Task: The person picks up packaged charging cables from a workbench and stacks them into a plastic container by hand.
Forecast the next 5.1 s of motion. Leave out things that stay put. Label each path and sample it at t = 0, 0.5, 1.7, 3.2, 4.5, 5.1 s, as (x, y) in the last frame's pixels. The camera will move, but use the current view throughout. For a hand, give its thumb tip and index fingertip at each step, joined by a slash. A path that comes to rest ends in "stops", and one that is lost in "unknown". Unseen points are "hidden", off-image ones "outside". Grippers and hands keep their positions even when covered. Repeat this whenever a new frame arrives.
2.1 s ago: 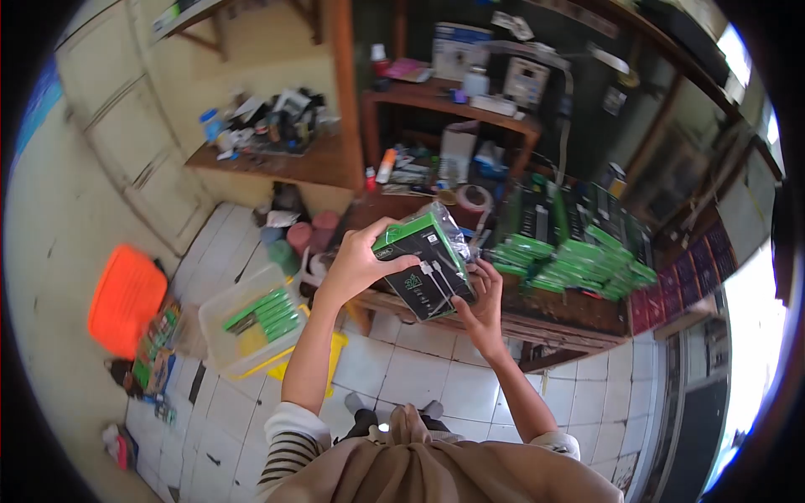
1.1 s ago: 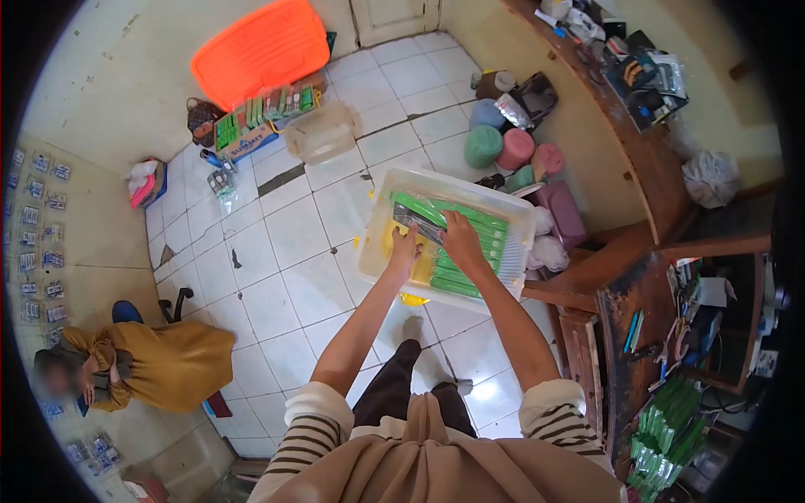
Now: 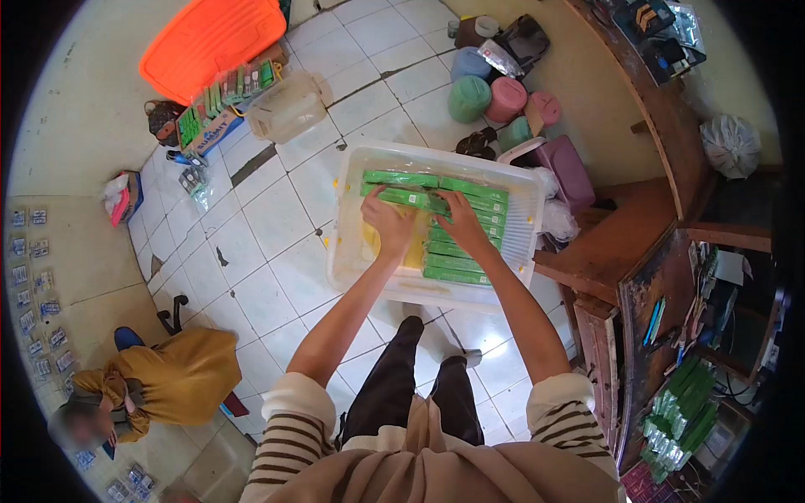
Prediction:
green and black cable package: (405, 199) (404, 196) (395, 196) (393, 193) (398, 183) (398, 183)
left hand: (403, 206)/(366, 188) (413, 206)/(421, 189) (422, 205)/(426, 191) (409, 229)/(386, 191) (439, 309)/(448, 295) (621, 465)/(626, 463)
right hand: (438, 218)/(438, 195) (447, 209)/(448, 192) (458, 206)/(443, 195) (430, 207)/(422, 191) (523, 328)/(521, 312) (620, 486)/(625, 483)

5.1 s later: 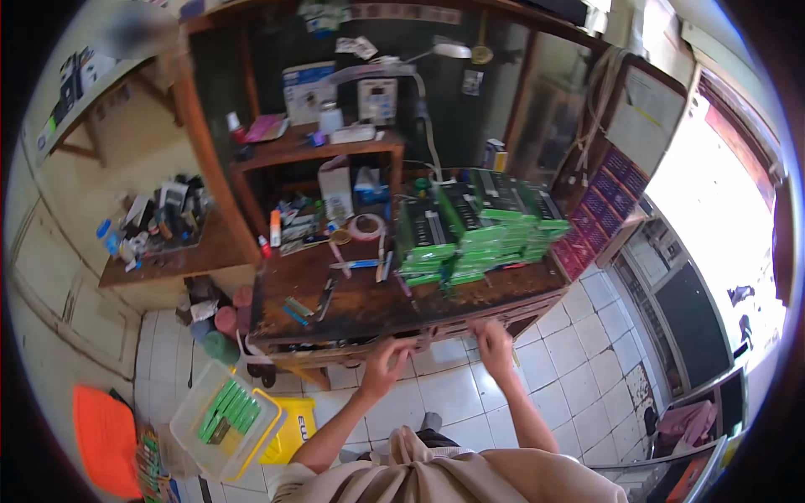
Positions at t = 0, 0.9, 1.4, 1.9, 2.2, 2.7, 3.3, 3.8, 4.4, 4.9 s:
green and black cable package: (498, 194) (515, 178) (441, 261) (239, 369) (200, 405) (193, 422) (208, 431) (216, 438) (218, 432) (225, 434)
left hand: (406, 352)/(409, 345) (510, 202)/(488, 184) (384, 248)/(344, 223) (210, 392)/(229, 370) (191, 412)/(171, 401) (195, 434)/(176, 438) (192, 434)/(202, 445) (207, 439)/(211, 440) (218, 429)/(217, 436) (225, 432)/(221, 435)
right hand: (480, 331)/(474, 326) (517, 205)/(536, 183) (477, 277)/(495, 243) (267, 375)/(271, 341) (221, 410)/(221, 370) (196, 420)/(185, 406) (210, 427)/(198, 419) (218, 433)/(208, 431) (223, 420)/(214, 417) (226, 420)/(223, 421)

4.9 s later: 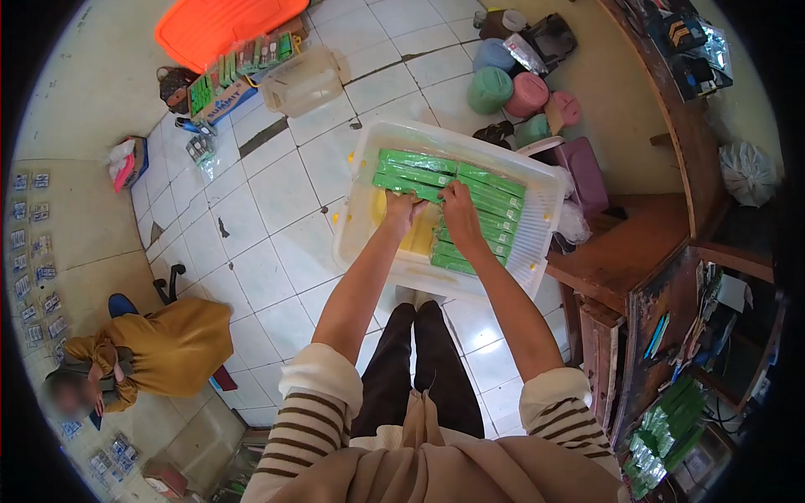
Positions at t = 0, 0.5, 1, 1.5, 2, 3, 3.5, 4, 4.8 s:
green and black cable package: (681, 413) (681, 413) (681, 413) (681, 413) (681, 413) (689, 424) (667, 397) (585, 260) (403, 193)
left hand: (414, 190)/(399, 179) (403, 187)/(395, 182) (408, 191)/(402, 183) (514, 413)/(527, 407) (657, 483)/(671, 475) (669, 478)/(687, 462) (666, 498)/(698, 464) (618, 354)/(609, 322) (386, 197)/(393, 200)
right hand: (447, 203)/(443, 198) (450, 207)/(446, 195) (463, 219)/(462, 202) (529, 427)/(530, 422) (645, 501)/(652, 502) unknown

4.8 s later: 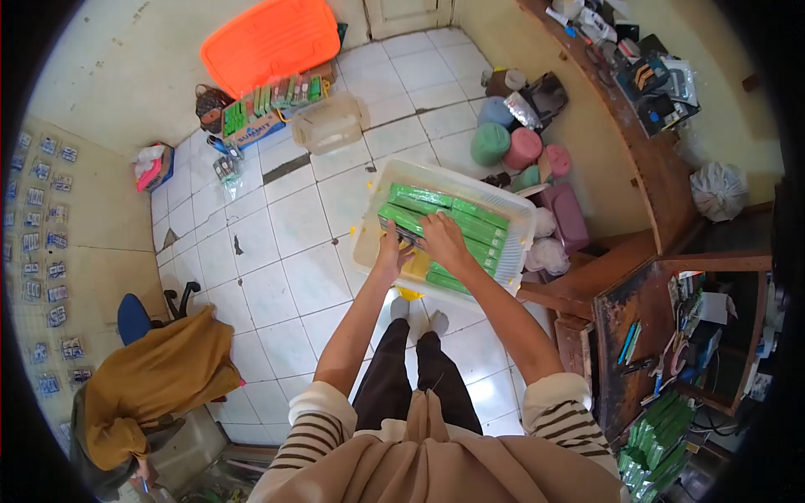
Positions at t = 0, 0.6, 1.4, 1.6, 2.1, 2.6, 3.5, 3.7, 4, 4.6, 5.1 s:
left hand: (394, 218)/(398, 225) (400, 215)/(395, 213) (405, 225)/(413, 217) (408, 224)/(426, 210) (424, 240)/(438, 238) (430, 244)/(443, 240) (408, 260)/(397, 213) (411, 246)/(420, 206) (423, 237)/(439, 225) stops
right hand: (421, 241)/(423, 226) (415, 235)/(415, 217) (440, 247)/(444, 228) (440, 246)/(443, 229) (447, 258)/(448, 235) (447, 258)/(449, 237) (431, 238)/(426, 223) (435, 238)/(441, 223) (443, 250)/(449, 234) stops

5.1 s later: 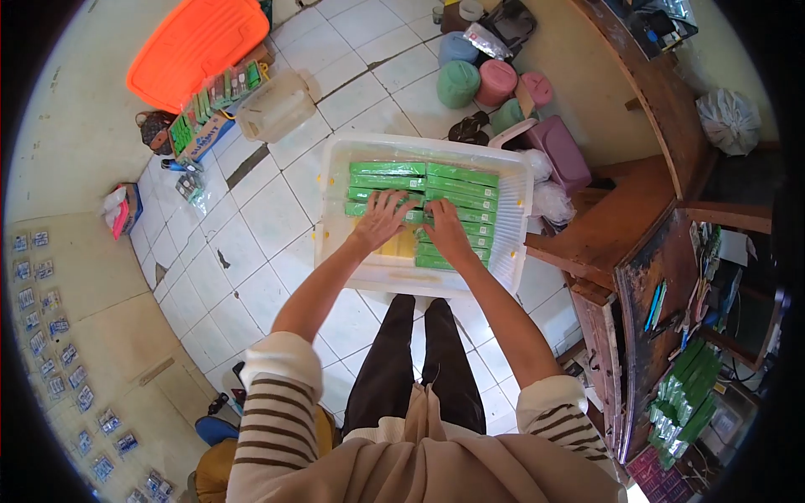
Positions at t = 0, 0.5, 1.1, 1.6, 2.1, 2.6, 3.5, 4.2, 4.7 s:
green and black cable package: hidden hidden hidden hidden hidden (688, 407) (688, 396) (677, 401) (660, 394)
left hand: (400, 221)/(412, 201) (371, 216)/(368, 201) (379, 233)/(374, 215) (373, 208)/(381, 164) (384, 226)/(376, 173) (427, 357)/(437, 349) (682, 443)/(692, 427) (675, 470)/(698, 449) (668, 476)/(694, 458)
right hand: (425, 226)/(429, 210) (411, 216)/(414, 204) (411, 222)/(408, 191) (411, 220)/(408, 168) (440, 244)/(450, 208) (507, 413)/(506, 408) (676, 441)/(676, 441) (659, 462)/(669, 452) (646, 452)/(664, 436)

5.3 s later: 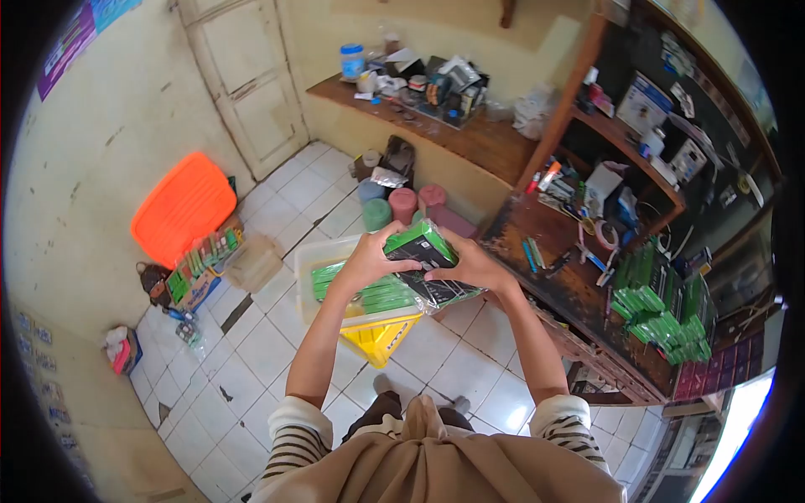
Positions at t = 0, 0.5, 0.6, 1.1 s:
green and black cable package: (434, 264) (360, 276) (348, 288) (334, 300)
left hand: (418, 268)/(406, 239) (338, 271)/(318, 260) (333, 288)/(313, 287) (325, 303)/(308, 294)
right hand: (429, 278)/(426, 235) (357, 276)/(361, 256) (347, 285)/(347, 268) (341, 298)/(335, 285)

